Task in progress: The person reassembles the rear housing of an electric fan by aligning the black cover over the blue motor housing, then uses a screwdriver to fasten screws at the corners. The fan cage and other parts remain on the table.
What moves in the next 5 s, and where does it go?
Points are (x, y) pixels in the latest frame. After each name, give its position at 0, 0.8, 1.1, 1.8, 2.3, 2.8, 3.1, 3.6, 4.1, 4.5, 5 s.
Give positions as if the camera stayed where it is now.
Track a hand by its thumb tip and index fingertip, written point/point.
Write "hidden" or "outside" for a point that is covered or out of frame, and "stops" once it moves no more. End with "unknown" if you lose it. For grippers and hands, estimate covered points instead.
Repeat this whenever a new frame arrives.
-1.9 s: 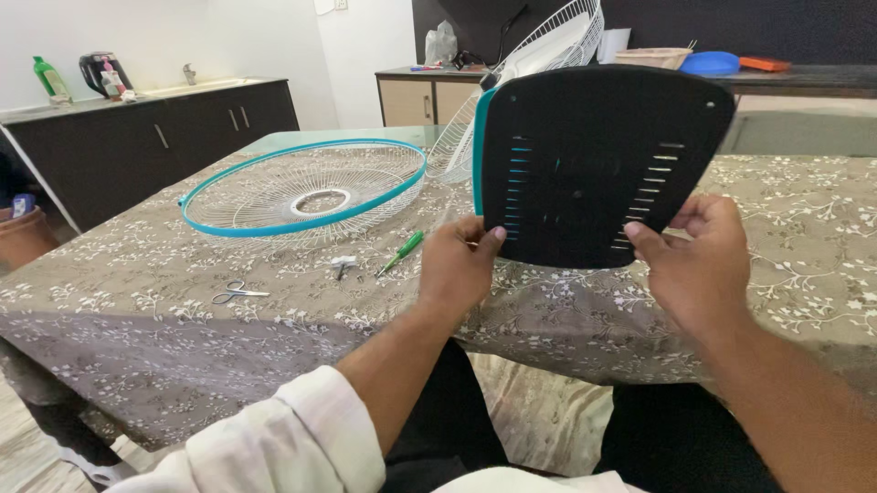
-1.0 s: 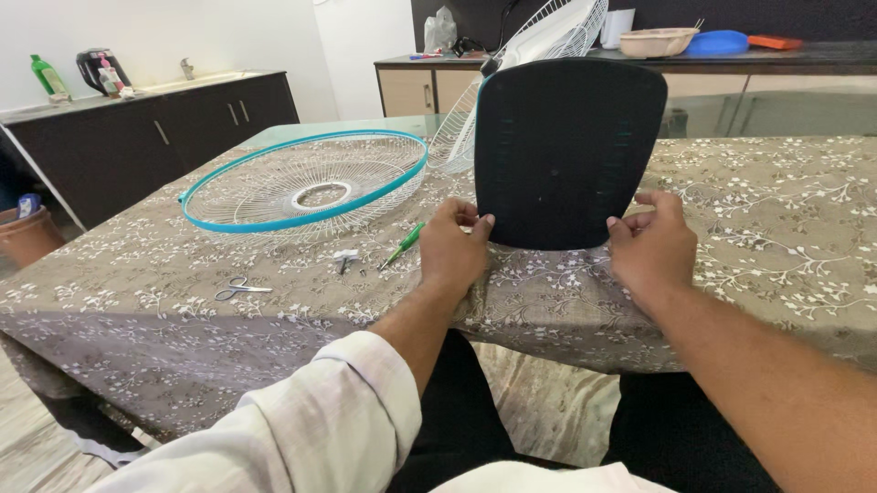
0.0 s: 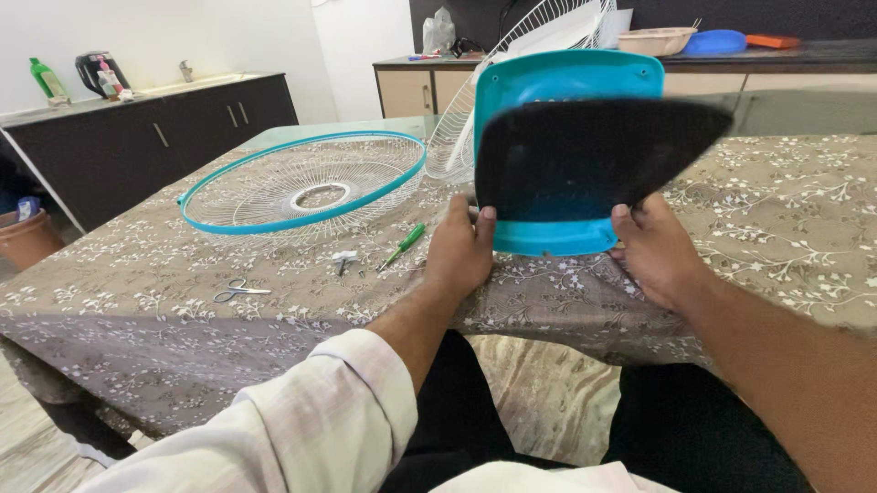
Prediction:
black slotted base cover: (586, 156) (590, 155) (579, 151) (557, 157) (565, 154) (575, 153) (557, 144) (560, 145) (564, 146) (566, 154) (558, 148)
fan with turquoise base housing: (565, 90) (487, 119) (484, 114) hidden hidden (479, 122) (558, 251) (556, 251) (557, 253) (563, 254) (570, 256)
left hand: (489, 209)/(476, 203) (492, 203)/(490, 176) (495, 204)/(475, 161) (484, 203)/(473, 175) (505, 205)/(463, 176) (515, 233)/(457, 167) (511, 229)/(466, 169) (496, 201)/(462, 156) (495, 208)/(460, 168) (495, 205)/(457, 163) (490, 203)/(476, 193)
right hand: (613, 203)/(608, 195) (628, 191)/(617, 177) (619, 200)/(608, 195) (646, 190)/(609, 206) (642, 179)/(609, 197) (600, 235)/(624, 195) (607, 223)/(632, 202) (606, 212)/(637, 194) (618, 205)/(622, 185) (613, 205)/(608, 188) (613, 201)/(623, 208)

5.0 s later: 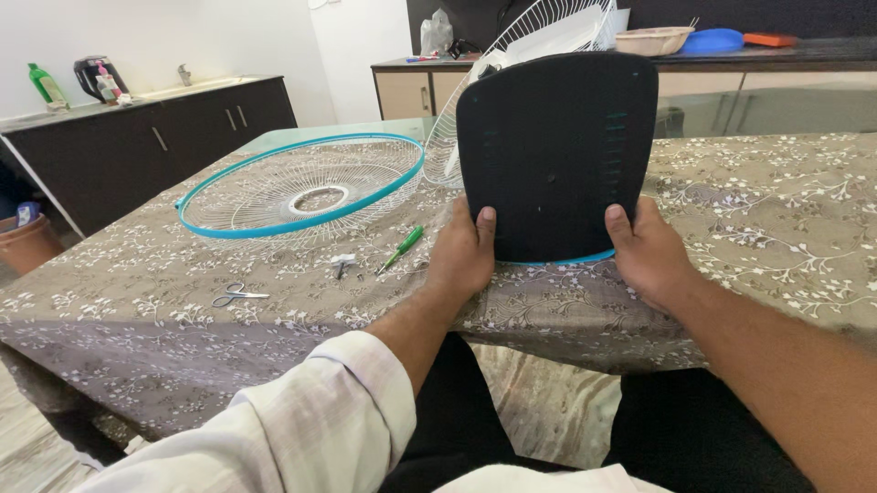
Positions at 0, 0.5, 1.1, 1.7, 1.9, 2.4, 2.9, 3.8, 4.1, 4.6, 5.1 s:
black slotted base cover: (555, 153) (565, 161) (560, 156) (575, 165) (742, 120) (722, 190) (726, 236) (746, 248) stops
fan with turquoise base housing: (569, 260) (470, 139) (496, 107) (524, 73) (550, 163) (552, 162) (559, 161) stops
green-handled screwdriver: (401, 248) (401, 248) (401, 248) (401, 248) (401, 248) (401, 248) (401, 248) (407, 245) (404, 245) (469, 212) (628, 203)
left hand: (489, 208)/(474, 198) (495, 208)/(473, 187) (493, 204)/(473, 201) (485, 203)/(475, 176) (489, 202)/(467, 181) (497, 206)/(481, 209) (501, 206)/(479, 210) (407, 245)/(392, 246) (393, 254)/(384, 254) (462, 216)/(464, 206) (587, 237)/(590, 185)
right hand: (611, 205)/(621, 212) (612, 210)/(607, 194) (616, 207)/(618, 204) (616, 221)/(609, 214) (757, 175)/(750, 151) (772, 233)/(764, 199) (695, 280)/(710, 252) (613, 244)/(623, 248) (612, 246)/(618, 250) (617, 235)/(618, 249) (628, 226)/(615, 240)

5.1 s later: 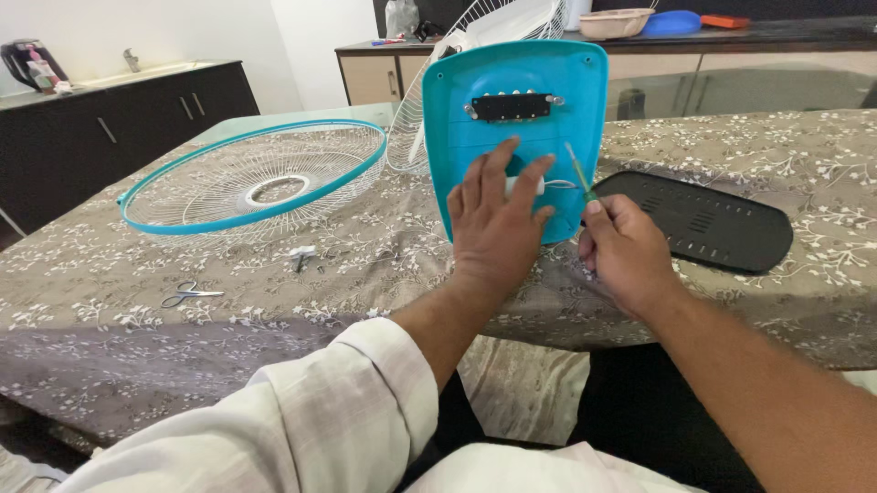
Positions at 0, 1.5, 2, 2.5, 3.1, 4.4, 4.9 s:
green-handled screwdriver: (585, 185) (547, 203) (549, 189) (566, 184) (558, 178) (576, 185) (572, 184)
left hand: (547, 220)/(547, 168) (517, 208)/(516, 170) (520, 204)/(521, 176) stops
right hand: (587, 207)/(576, 222) (556, 195)/(536, 206) (561, 184)/(542, 193) (565, 187)/(571, 205) (559, 195)/(565, 174) (561, 179)/(580, 163) (553, 178)/(585, 161)

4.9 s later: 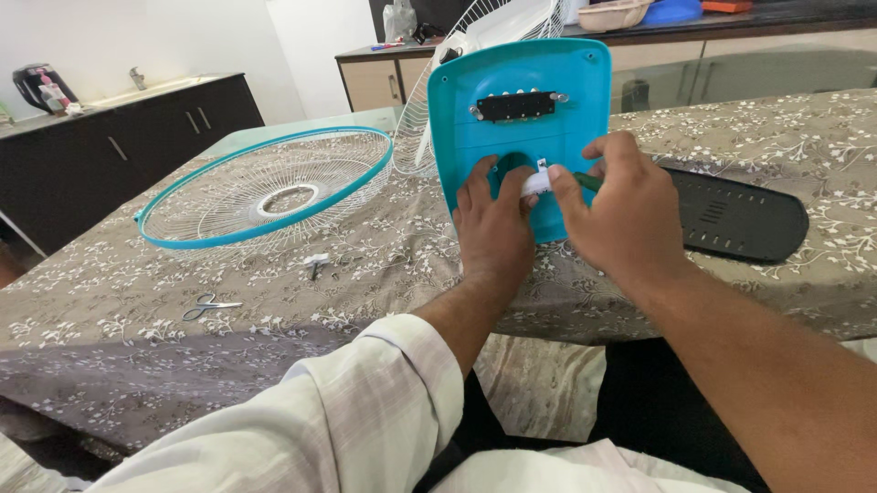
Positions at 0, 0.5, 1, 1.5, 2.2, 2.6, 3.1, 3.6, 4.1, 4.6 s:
green-handled screwdriver: (581, 178) (579, 181) (572, 178) (572, 170) (548, 153) (550, 149) (547, 152) (558, 147) (548, 151) (556, 153)
right hand: (561, 172)/(593, 153) (569, 184)/(582, 170) (573, 187)/(582, 169) (546, 188)/(569, 189) (536, 170)/(558, 164) (539, 163)/(556, 160) (534, 169)/(559, 159) (535, 170)/(550, 166) stops

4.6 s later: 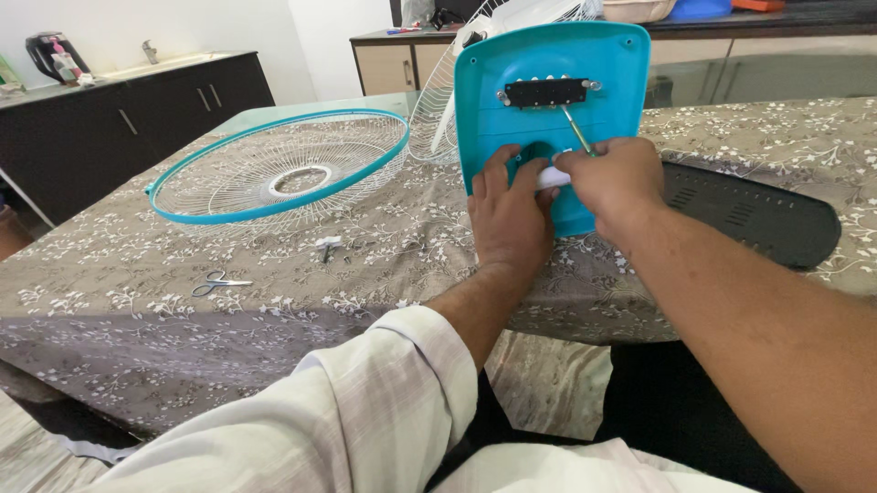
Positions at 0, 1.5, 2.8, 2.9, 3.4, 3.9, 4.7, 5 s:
green-handled screwdriver: (585, 144) (585, 145) (580, 143) (582, 142) (585, 145) (587, 148) (586, 150) (614, 160)
white cylindrical capacitor: (552, 178) (552, 180) (549, 180) (549, 179) (552, 178) (550, 178) (555, 183) (576, 185)
left hand: (551, 194)/(546, 164) (553, 195)/(545, 167) (550, 197)/(545, 167) (552, 195)/(545, 166) (548, 196)/(545, 165) (553, 197)/(541, 165) (556, 198)/(549, 168) (568, 205)/(569, 170)
right hand: (561, 158)/(579, 159) (564, 160)/(574, 162) (564, 157)/(575, 159) (563, 158)/(574, 157) (564, 162)/(575, 160) (563, 160)/(575, 162) (566, 163)/(580, 173) (586, 168)/(594, 178)

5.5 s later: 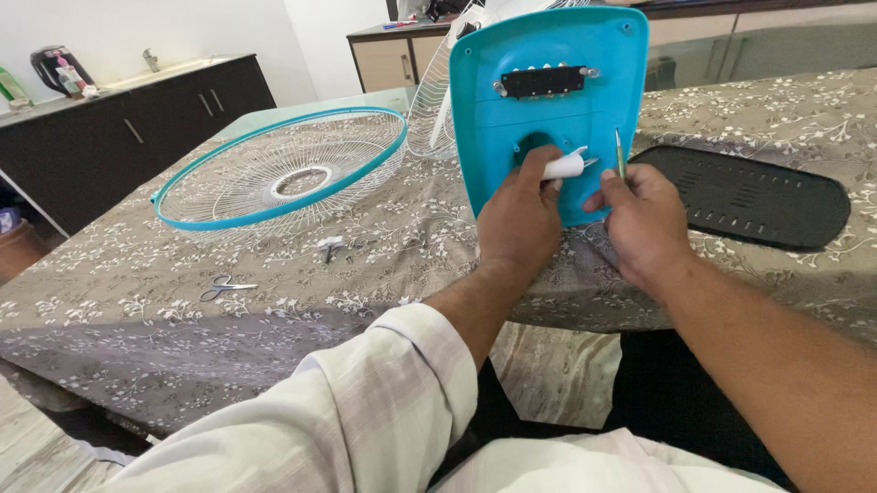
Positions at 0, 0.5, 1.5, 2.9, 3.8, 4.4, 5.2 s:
green-handled screwdriver: (621, 162) (618, 171) (593, 175) (616, 179) (601, 153) (595, 150) (589, 138)
left hand: (557, 182)/(554, 153) (560, 179)/(540, 164) (558, 178)/(562, 165) (565, 189)/(544, 164) (569, 185)/(548, 140) (570, 184)/(552, 146) (566, 178)/(549, 153)
right hand: (607, 175)/(599, 184) (601, 180)/(597, 187) (580, 185)/(569, 190) (581, 191)/(583, 197) (574, 168)/(588, 168) (573, 164)/(587, 165) (569, 157)/(577, 153)

